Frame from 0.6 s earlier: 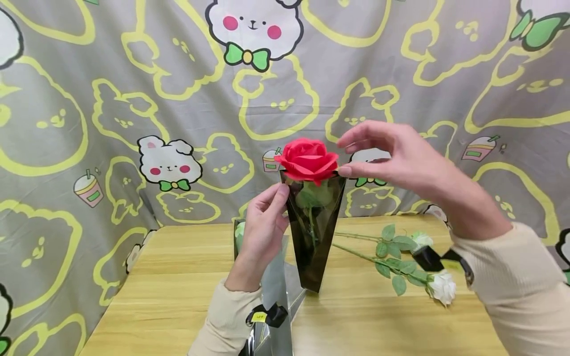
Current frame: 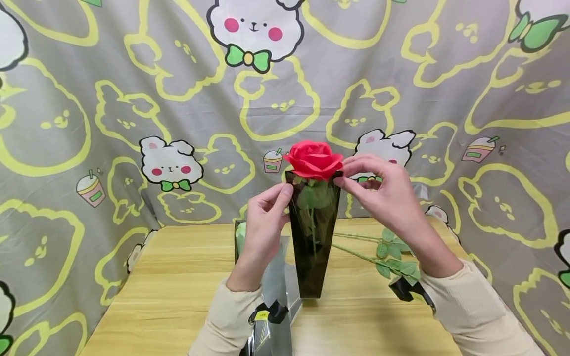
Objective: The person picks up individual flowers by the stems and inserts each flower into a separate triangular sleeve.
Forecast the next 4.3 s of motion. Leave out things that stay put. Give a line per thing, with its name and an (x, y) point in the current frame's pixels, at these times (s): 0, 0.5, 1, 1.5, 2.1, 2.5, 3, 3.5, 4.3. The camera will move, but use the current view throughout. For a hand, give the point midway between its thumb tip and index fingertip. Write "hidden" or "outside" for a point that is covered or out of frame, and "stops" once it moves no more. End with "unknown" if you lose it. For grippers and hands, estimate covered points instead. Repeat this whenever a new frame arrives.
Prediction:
black triangular flower sleeve: (313, 229) (308, 231) (308, 234) (316, 239) (313, 236) (315, 237) (306, 228) (304, 219) (311, 219)
left hand: (295, 187) (291, 187) (292, 191) (295, 186) (300, 185) (295, 181) (289, 181) (286, 177) (287, 174)
right hand: (338, 178) (324, 196) (324, 185) (320, 181) (315, 194) (324, 180) (337, 190) (337, 179) (340, 174)

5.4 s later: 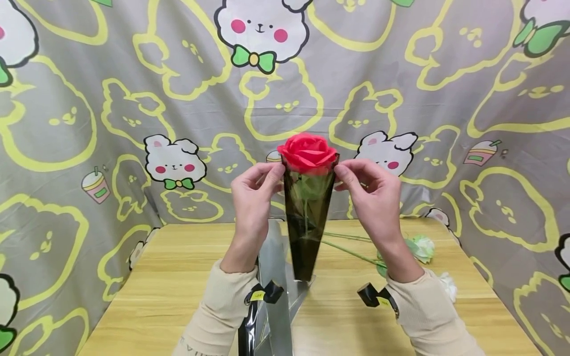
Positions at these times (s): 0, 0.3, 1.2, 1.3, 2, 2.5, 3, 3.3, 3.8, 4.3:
red rose: (308, 170) (307, 164) (306, 165) (306, 165) (302, 175) (304, 180) (305, 186) (306, 184) stops
black triangular flower sleeve: (306, 218) (304, 214) (312, 235) (309, 235) (304, 241) (303, 243) (293, 243) (296, 245) stops
left hand: (286, 166) (284, 155) (313, 172) (311, 172) (306, 183) (308, 191) (305, 195) (307, 197) (307, 199) (308, 194)
right hand: (336, 171) (333, 163) (324, 166) (325, 167) (329, 176) (325, 177) (334, 188) (336, 181) (332, 180) (337, 174)

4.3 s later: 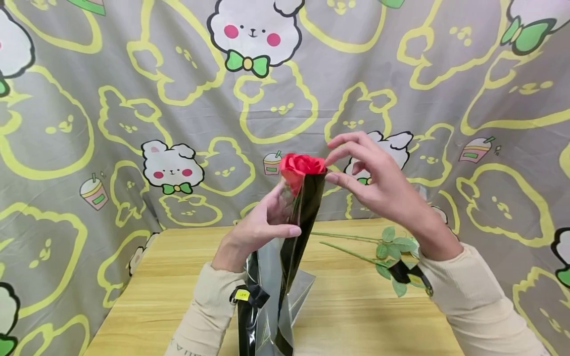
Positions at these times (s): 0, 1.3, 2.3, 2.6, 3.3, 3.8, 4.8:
red rose: (299, 181) (305, 185) (299, 182) (298, 187) (315, 172) (252, 183) (220, 249)
black triangular flower sleeve: (295, 245) (303, 215) (302, 209) (306, 212) (315, 212) (255, 240) (215, 285)
white rose: (396, 273) (396, 273) (396, 273) (396, 273) (396, 273) (396, 273) (416, 277)
left hand: (302, 195) (282, 182) (275, 170) (266, 170) (318, 241) (255, 253) (209, 292)
right hand: (330, 175) (336, 174) (325, 159) (321, 154) (339, 139) (359, 202) (361, 260)

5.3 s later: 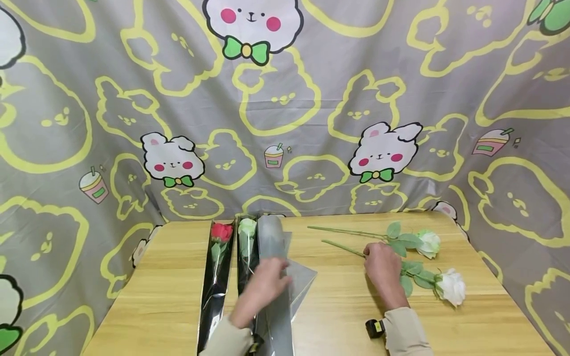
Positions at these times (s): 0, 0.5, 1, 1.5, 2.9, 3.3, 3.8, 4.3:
white rose: (422, 279) (432, 278) (371, 262) (366, 266) (362, 257) (349, 255) (331, 231) (334, 204)
translucent grey triangular flower sleeve: (297, 287) (295, 282) (296, 271) (282, 268) (281, 257) (287, 256) stops
left hand: (288, 278) (302, 292) (295, 245) (263, 225) (273, 235) (280, 236) stops
right hand: (369, 257) (383, 222) (389, 220) (385, 219) (379, 221) (380, 220) (367, 221) (351, 229)

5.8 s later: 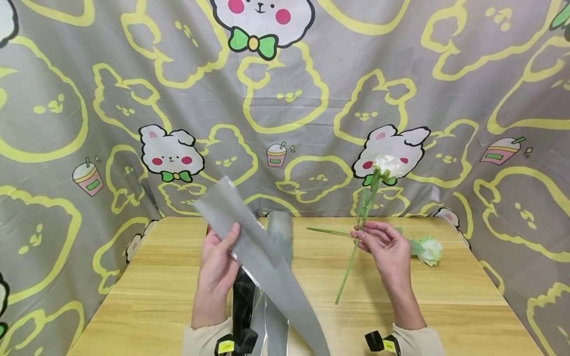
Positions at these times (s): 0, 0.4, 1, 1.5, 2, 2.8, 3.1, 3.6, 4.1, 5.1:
white rose: (372, 193) (372, 193) (375, 192) (380, 189) (391, 183) (421, 113) (377, 131) (351, 158) (359, 165) (331, 172)
translucent grey triangular flower sleeve: (261, 259) (264, 262) (258, 267) (282, 261) (294, 270) (298, 271) (298, 272) (297, 272) (297, 273) (304, 277)
left hand: (235, 220) (256, 220) (258, 219) (270, 231) (294, 250) (303, 253) (306, 252) (308, 244) (307, 249) (298, 253)
right hand: (364, 230) (365, 230) (367, 230) (371, 228) (380, 222) (371, 171) (342, 190) (326, 212) (362, 179) (335, 177)

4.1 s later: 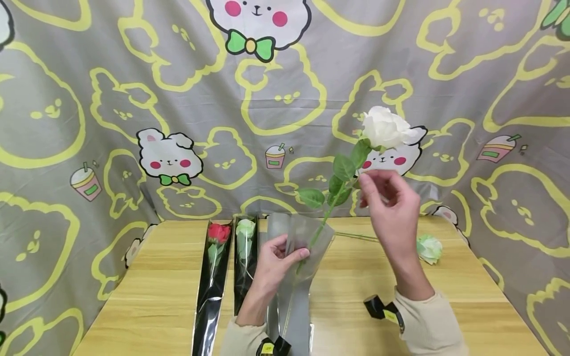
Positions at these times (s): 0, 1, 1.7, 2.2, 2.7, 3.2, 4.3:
white rose: (358, 165) (330, 172) (316, 193) (312, 196) (308, 202) (307, 203) (297, 213)
translucent grey triangular flower sleeve: (297, 274) (305, 277) (306, 273) (305, 270) (302, 269) (301, 265) (295, 258)
left hand: (307, 250) (299, 254) (295, 247) (295, 236) (292, 228) (293, 223) (281, 209)
right hand: (361, 179) (334, 177) (319, 199) (315, 205) (311, 203) (309, 201) (328, 198)

